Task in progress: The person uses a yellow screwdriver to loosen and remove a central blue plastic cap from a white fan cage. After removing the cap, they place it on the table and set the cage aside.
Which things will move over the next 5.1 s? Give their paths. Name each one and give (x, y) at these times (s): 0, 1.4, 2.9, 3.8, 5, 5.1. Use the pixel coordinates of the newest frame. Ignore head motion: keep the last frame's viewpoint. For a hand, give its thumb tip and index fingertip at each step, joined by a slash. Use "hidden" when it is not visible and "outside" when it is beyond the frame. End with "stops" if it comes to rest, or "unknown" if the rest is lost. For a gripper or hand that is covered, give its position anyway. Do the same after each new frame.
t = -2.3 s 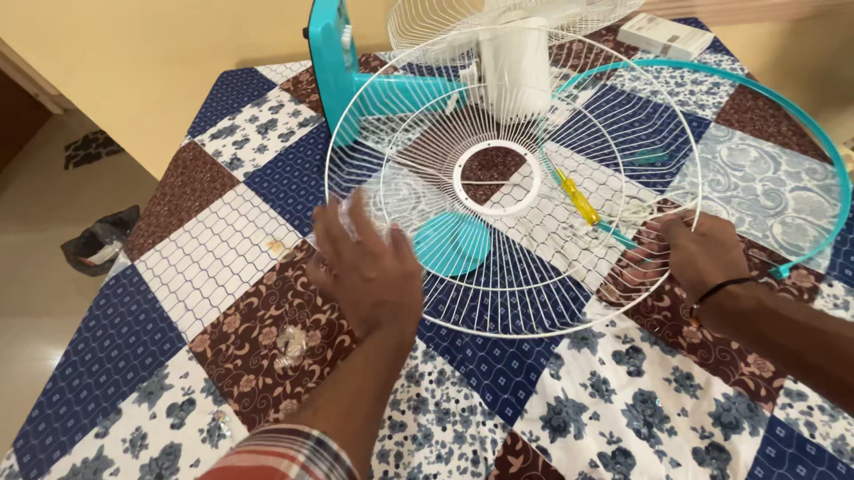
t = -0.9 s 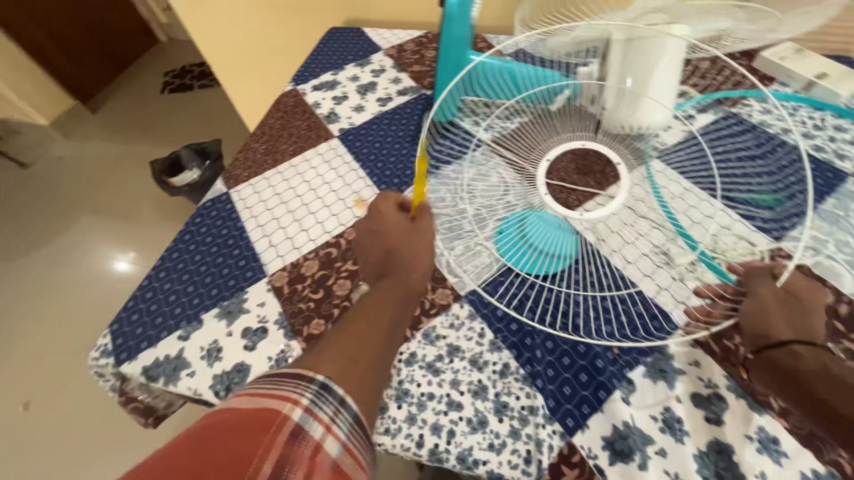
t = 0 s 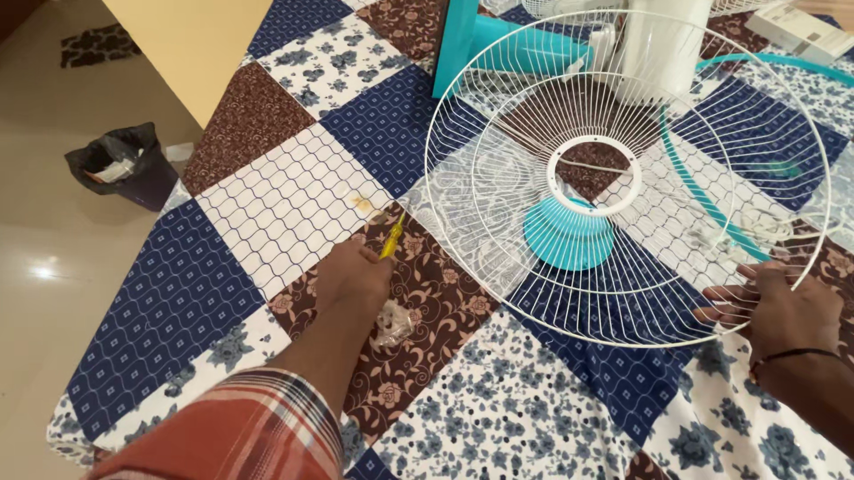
white wire front fan cage: (599, 175) (850, 179) (834, 147) (847, 151) stops
round blue plastic cap: (568, 233) (568, 233) (568, 233) (572, 228) outside outside
left hand: (391, 264)/(381, 272) (695, 236)/(673, 211) (759, 205)/(759, 163) (612, 266)/(564, 190) outside outside
right hand: (763, 270)/(741, 272) outside outside (696, 183)/(693, 167) outside outside

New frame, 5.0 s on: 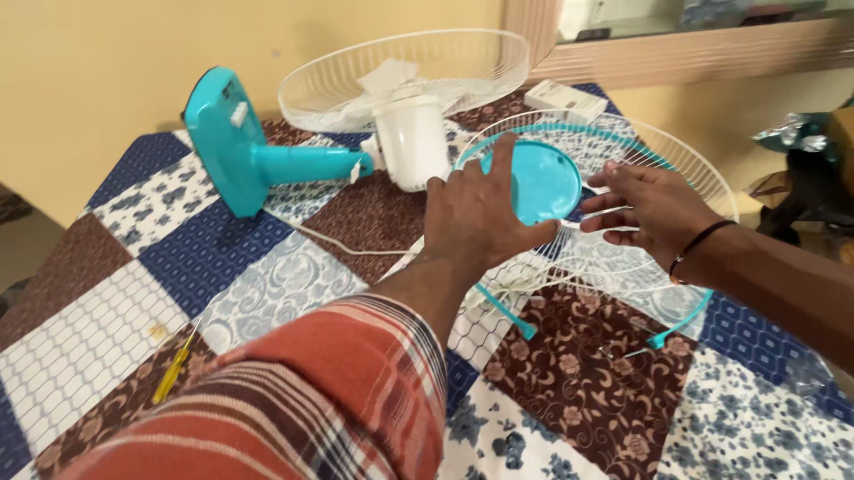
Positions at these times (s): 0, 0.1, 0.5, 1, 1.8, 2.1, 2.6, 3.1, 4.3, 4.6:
round blue plastic cap: (534, 183) (554, 183) (578, 162) (574, 184) (606, 209) (616, 215) (605, 219) (604, 221) (592, 181) (592, 181)
left hand: (555, 232)/(501, 132) (571, 237)/(528, 130) (592, 218)/(560, 110) (571, 227)/(540, 151) (526, 228)/(504, 182) (519, 233)/(497, 195) (517, 223)/(499, 178) (522, 228)/(512, 201) (384, 199)/(384, 196) (374, 211)/(371, 196)
right hand: (608, 167)/(591, 189) (617, 167)/(603, 187) (629, 171)/(627, 173) (624, 185)/(621, 189) (644, 220)/(638, 229) (645, 229)/(639, 238) (640, 231)/(641, 242) (617, 226)/(630, 194) (512, 209)/(508, 220) (509, 218)/(512, 217)

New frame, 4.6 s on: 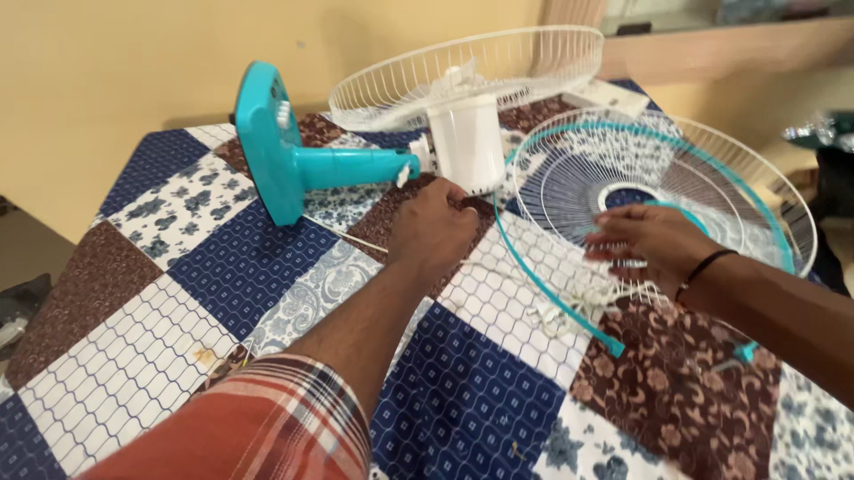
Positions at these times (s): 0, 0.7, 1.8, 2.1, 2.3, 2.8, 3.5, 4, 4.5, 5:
teal plastic rim ring: (638, 129) (638, 129) (634, 97) (628, 91) (638, 97) (649, 94) (622, 105) (613, 105) stops
bundled white power cord: (580, 303) (580, 303) (579, 257) (577, 266) (574, 272) (587, 278) (537, 289) (549, 296) (496, 266) (350, 293)
left hand: (469, 217)/(458, 201) (558, 277)/(529, 285) (577, 271)/(554, 253) (565, 293)/(539, 276) (547, 292)/(520, 277) (592, 281)/(565, 270) (512, 281)/(492, 277) (495, 283)/(486, 276) (424, 262)/(422, 254) (279, 284)/(277, 278)
right hand: (608, 222)/(602, 220) (755, 262)/(786, 293) (728, 211)/(734, 218) (730, 222)/(745, 232) (751, 236)/(798, 244) (599, 274)/(598, 265) (656, 290)/(653, 285) (667, 287)/(659, 287) (611, 264)/(604, 268) (512, 243)/(507, 242)

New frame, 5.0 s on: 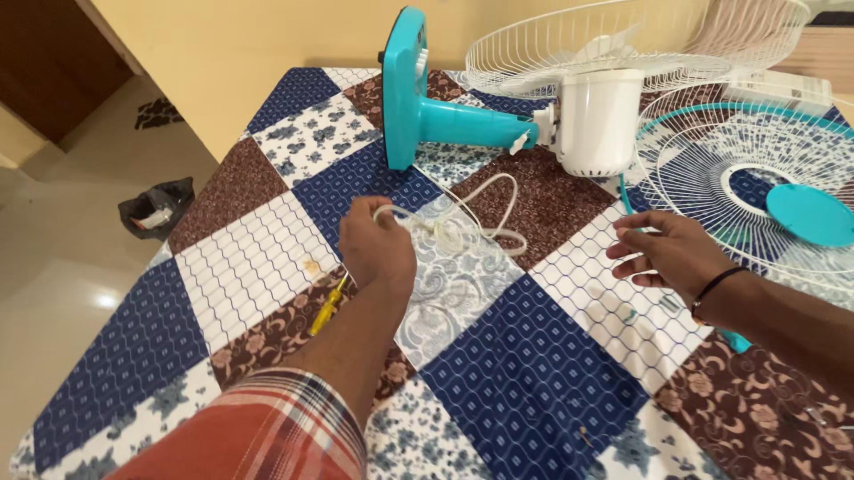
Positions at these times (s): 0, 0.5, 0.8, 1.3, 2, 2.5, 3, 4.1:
bundled white power cord: (454, 233) (446, 290) stops
teal and white table fan: (540, 128) (540, 128) (540, 128) (534, 126) (531, 126) (537, 139) (533, 155) (530, 189)
left hand: (385, 213)/(384, 207) (397, 257)/(400, 240) (395, 172)/(379, 161) (394, 77)/(375, 74) (393, 103)/(348, 114) (407, 155)/(373, 169) (387, 174)/(354, 186) (362, 234)/(327, 243)
right hand: (622, 232)/(615, 231) (615, 215)/(608, 217) (694, 89)/(696, 112) (794, 51)/(711, 83) (718, 93)/(708, 120) (680, 231)/(671, 238) (682, 274)/(706, 248) (721, 350)/(733, 302)

